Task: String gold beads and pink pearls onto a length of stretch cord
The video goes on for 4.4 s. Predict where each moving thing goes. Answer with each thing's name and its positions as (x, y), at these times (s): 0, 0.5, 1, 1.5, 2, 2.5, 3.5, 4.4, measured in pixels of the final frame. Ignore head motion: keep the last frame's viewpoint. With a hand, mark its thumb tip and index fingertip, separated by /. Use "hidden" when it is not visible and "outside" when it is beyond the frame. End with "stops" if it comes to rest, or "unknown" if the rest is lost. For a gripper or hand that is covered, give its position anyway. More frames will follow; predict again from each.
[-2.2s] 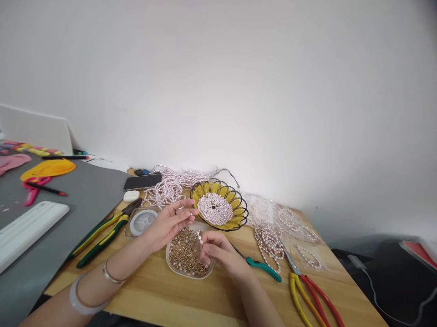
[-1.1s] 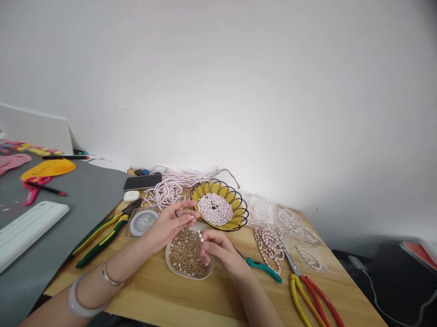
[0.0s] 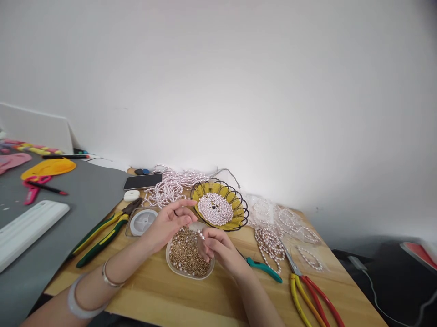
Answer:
cord strung with pink pearls and gold beads: (202, 236) (204, 233) (204, 233) (204, 232) (203, 231) (202, 224) (207, 225) (203, 239)
left hand: (194, 218)/(195, 204) (194, 218)/(195, 200) (194, 217)/(195, 202) (195, 218)/(195, 203) (196, 223)/(197, 208) (192, 213)/(198, 206) (196, 246)/(200, 248) (195, 220)/(193, 212)
right hand: (202, 240)/(208, 252) (203, 237)/(210, 249) (203, 235)/(210, 248) (204, 235)/(210, 248) (204, 233)/(208, 247) (202, 230)/(198, 240) (208, 223)/(205, 231) (204, 246)/(204, 259)

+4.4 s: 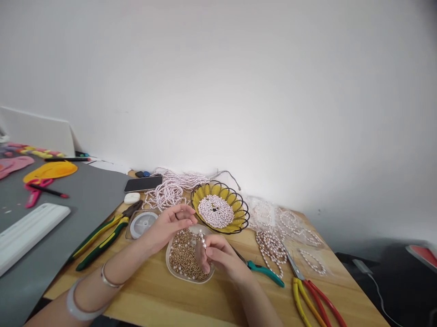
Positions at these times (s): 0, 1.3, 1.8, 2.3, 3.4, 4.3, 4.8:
cord strung with pink pearls and gold beads: (203, 242) (199, 247) (199, 246) (199, 245) (193, 237) (205, 232) (205, 231)
left hand: (195, 222)/(194, 214) (193, 222)/(194, 211) (193, 222)/(194, 212) (193, 222)/(195, 212) (195, 222)/(194, 227) (195, 243)/(197, 244) (194, 252)/(196, 254)
right hand: (204, 250)/(204, 262) (200, 256)/(204, 271) (200, 255)/(203, 266) (200, 252)/(203, 264) (193, 242)/(195, 257) (206, 229)/(204, 244) (205, 229)/(205, 243)

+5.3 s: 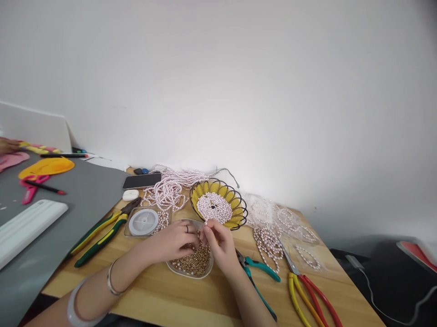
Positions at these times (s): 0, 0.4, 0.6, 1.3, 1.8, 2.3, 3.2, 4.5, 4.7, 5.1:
cord strung with pink pearls and gold beads: (204, 227) (206, 225) (209, 227) (202, 241) (202, 240) (203, 234) (211, 223) (208, 238) (207, 241) (205, 245)
left hand: (194, 250)/(199, 251) (193, 238)/(200, 240) (195, 225)/(197, 219) (191, 216)/(190, 205) (191, 216)/(190, 205) (192, 219)/(191, 208) (195, 243)/(193, 244) (193, 221)/(192, 219) stops
right hand: (205, 226)/(204, 239) (206, 227)/(206, 241) (208, 230)/(208, 245) (203, 249)/(206, 260) (203, 247)/(207, 258) (204, 239)/(208, 252) (212, 223)/(209, 234) (212, 249)/(214, 261) (209, 252)/(212, 264) (210, 254)/(212, 266)

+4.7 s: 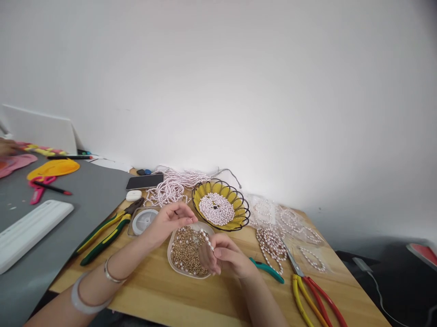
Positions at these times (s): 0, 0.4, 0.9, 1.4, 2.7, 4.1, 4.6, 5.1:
cord strung with pink pearls and gold beads: (209, 242) (207, 245) (207, 246) (207, 245) (202, 240) (193, 238) (194, 251) (202, 261)
left hand: (195, 221)/(192, 217) (194, 220)/(192, 219) (194, 220)/(192, 220) (194, 221)/(192, 222) (192, 223)/(192, 225) (191, 212)/(186, 219) (198, 229)/(194, 233) (202, 236)/(199, 237)
right hand: (211, 252)/(214, 265) (212, 254)/(214, 267) (212, 256)/(215, 268) (212, 255)/(215, 269) (205, 252)/(209, 262) (198, 234)/(195, 247) (191, 244)/(185, 245) (191, 244)/(189, 249)

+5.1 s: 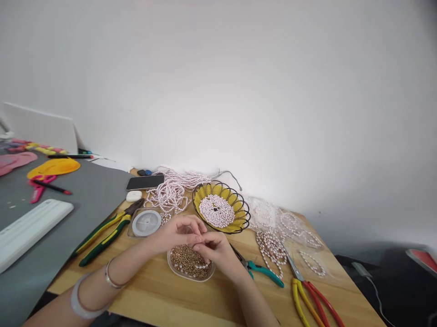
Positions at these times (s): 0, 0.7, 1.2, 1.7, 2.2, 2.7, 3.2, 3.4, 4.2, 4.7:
cord strung with pink pearls and gold beads: (202, 263) (206, 254) (203, 253) (205, 250) (205, 252) (206, 247) (208, 236) (208, 237) (209, 240) (207, 244)
left hand: (203, 238)/(200, 239) (207, 245)/(203, 246) (207, 240)/(202, 242) (207, 241)/(204, 243) (207, 242)/(203, 243) (206, 237)/(203, 240) (194, 248)/(199, 251) (195, 257)/(201, 254) (193, 249)/(196, 252) (196, 248)/(200, 251)
right hand: (192, 245)/(189, 250) (204, 231)/(202, 237) (202, 233)/(201, 236) (203, 231)/(204, 237) (203, 232)/(203, 237) (205, 229)/(206, 237) (213, 226)/(212, 233) (213, 224)/(212, 230) (211, 226)/(210, 234) (210, 225)/(210, 235)

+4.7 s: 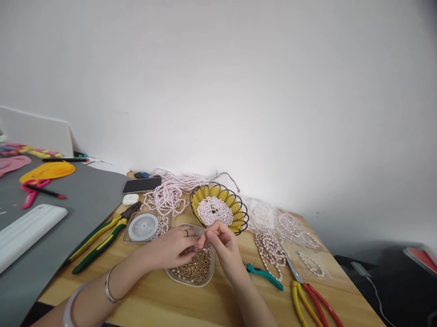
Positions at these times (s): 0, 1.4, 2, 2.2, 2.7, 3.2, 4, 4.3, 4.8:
cord strung with pink pearls and gold beads: (204, 248) (206, 247) (206, 247) (207, 246) (215, 241) (211, 243) (209, 256) (203, 262) (205, 268)
left hand: (193, 253)/(197, 255) (192, 251)/(199, 255) (193, 253)/(204, 249) (195, 248)/(208, 245) (194, 249)/(210, 244) (199, 249)/(202, 255) (200, 229)/(198, 224) (196, 225)/(194, 220) (195, 223)/(193, 218)
right hand: (207, 229)/(207, 239) (207, 229)/(207, 238) (207, 228)/(208, 237) (209, 227)/(210, 236) (217, 224)/(215, 232) (213, 225)/(213, 234) (200, 239)/(202, 248) (199, 245)/(202, 254) (202, 256)/(206, 263)

